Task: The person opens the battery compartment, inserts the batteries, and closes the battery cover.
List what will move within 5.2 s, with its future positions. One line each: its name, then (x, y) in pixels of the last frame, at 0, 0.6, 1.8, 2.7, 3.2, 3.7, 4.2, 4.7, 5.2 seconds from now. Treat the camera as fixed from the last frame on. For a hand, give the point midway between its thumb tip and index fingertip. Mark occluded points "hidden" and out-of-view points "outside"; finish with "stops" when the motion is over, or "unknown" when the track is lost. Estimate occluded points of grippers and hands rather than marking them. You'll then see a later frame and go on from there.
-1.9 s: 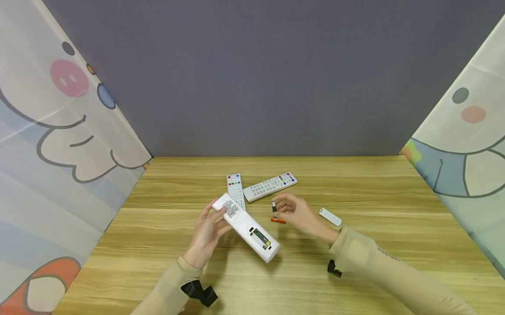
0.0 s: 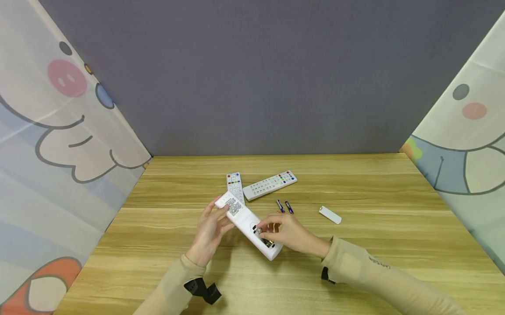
white remote control: (249, 226) (248, 224) (247, 226) (246, 226) (245, 227) (243, 227) (240, 228) (237, 229) (235, 228)
black battery: (261, 234) (264, 237) (262, 238) (262, 238) (261, 237) (259, 237) (255, 237) (251, 237) (250, 238)
left hand: (221, 205) (220, 205) (220, 206) (219, 206) (217, 206) (215, 207) (212, 208) (208, 208) (207, 208)
right hand: (257, 238) (257, 249) (258, 254) (260, 255) (271, 242) (291, 225) (308, 216) (320, 211) (326, 212)

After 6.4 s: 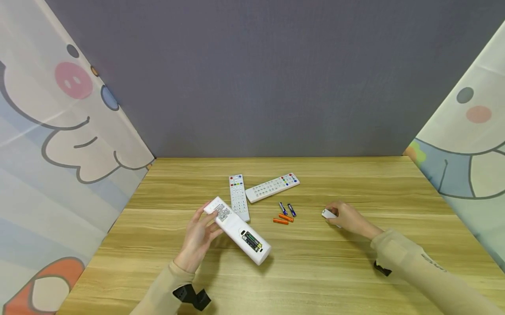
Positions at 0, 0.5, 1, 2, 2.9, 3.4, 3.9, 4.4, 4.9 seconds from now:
white remote control: (238, 230) (239, 230) (241, 230) (249, 228) (254, 228) (257, 226) stops
black battery: (252, 240) (254, 240) (257, 240) (264, 238) (269, 237) (273, 235) (271, 230) (270, 229) hidden
white battery cover: (330, 215) (327, 215) (324, 214) (308, 217) (290, 221) (283, 224) (278, 228) (277, 229) (276, 233)
left hand: (210, 210) (211, 211) (214, 211) (222, 209) (228, 207) (231, 206) stops
right hand: (330, 218) (328, 216) (322, 215) (308, 217) (289, 222) (280, 227) (276, 231) (273, 234) (270, 238)

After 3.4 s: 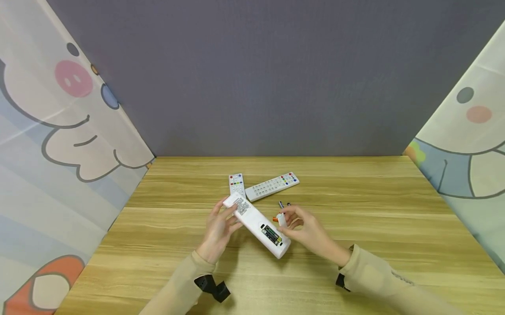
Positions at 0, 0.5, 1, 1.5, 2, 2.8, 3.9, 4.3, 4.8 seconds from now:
white battery cover: (282, 222) (278, 226) (276, 228) (274, 232) (273, 235) (270, 238) (270, 237) (271, 233) hidden
right hand: (280, 226) (275, 230) (273, 233) (269, 237) (268, 238) (267, 245) (274, 250) stops

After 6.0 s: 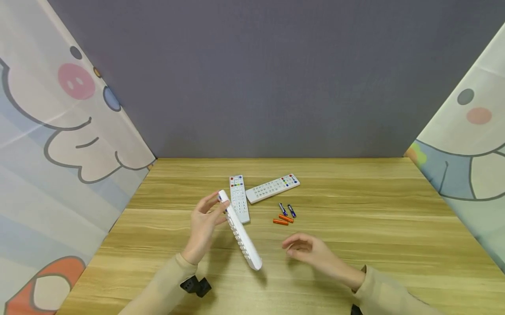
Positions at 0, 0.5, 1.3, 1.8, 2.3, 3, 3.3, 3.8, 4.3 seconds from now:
white remote control: (240, 231) (221, 226) (191, 213) (185, 207) (189, 203) stops
left hand: (218, 202) (215, 196) (200, 187) (200, 185) (205, 185) (208, 185) (210, 186) stops
right hand: (285, 254) (304, 244) (322, 242) (328, 240) stops

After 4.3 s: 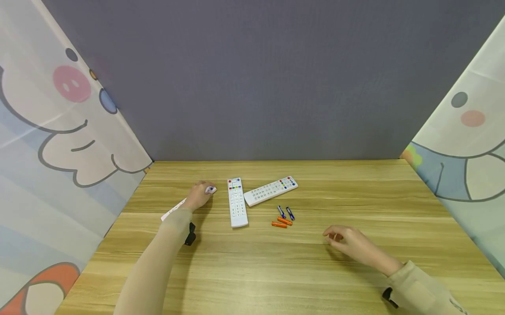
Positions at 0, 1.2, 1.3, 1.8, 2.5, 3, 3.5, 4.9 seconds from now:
white remote control: (238, 202) (238, 202) (238, 202) (238, 201) (234, 202) (230, 202) (228, 200) (233, 200)
left hand: (210, 191) (233, 195) (235, 197) (242, 202) (240, 204) (236, 204) (229, 198) (224, 198)

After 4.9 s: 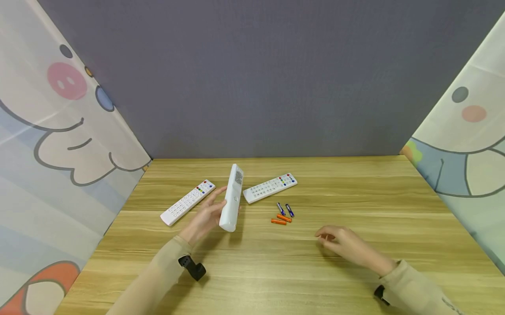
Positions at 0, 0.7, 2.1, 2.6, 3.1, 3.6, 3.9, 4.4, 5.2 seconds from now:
white remote control: (232, 198) (244, 204) (258, 211) (258, 217) stops
left hand: (223, 196) (236, 207) (250, 213) (241, 208) (232, 203) stops
right hand: (320, 244) (302, 252) (274, 240) (277, 244) (279, 249) (281, 252) (281, 254) (279, 253) (276, 245)

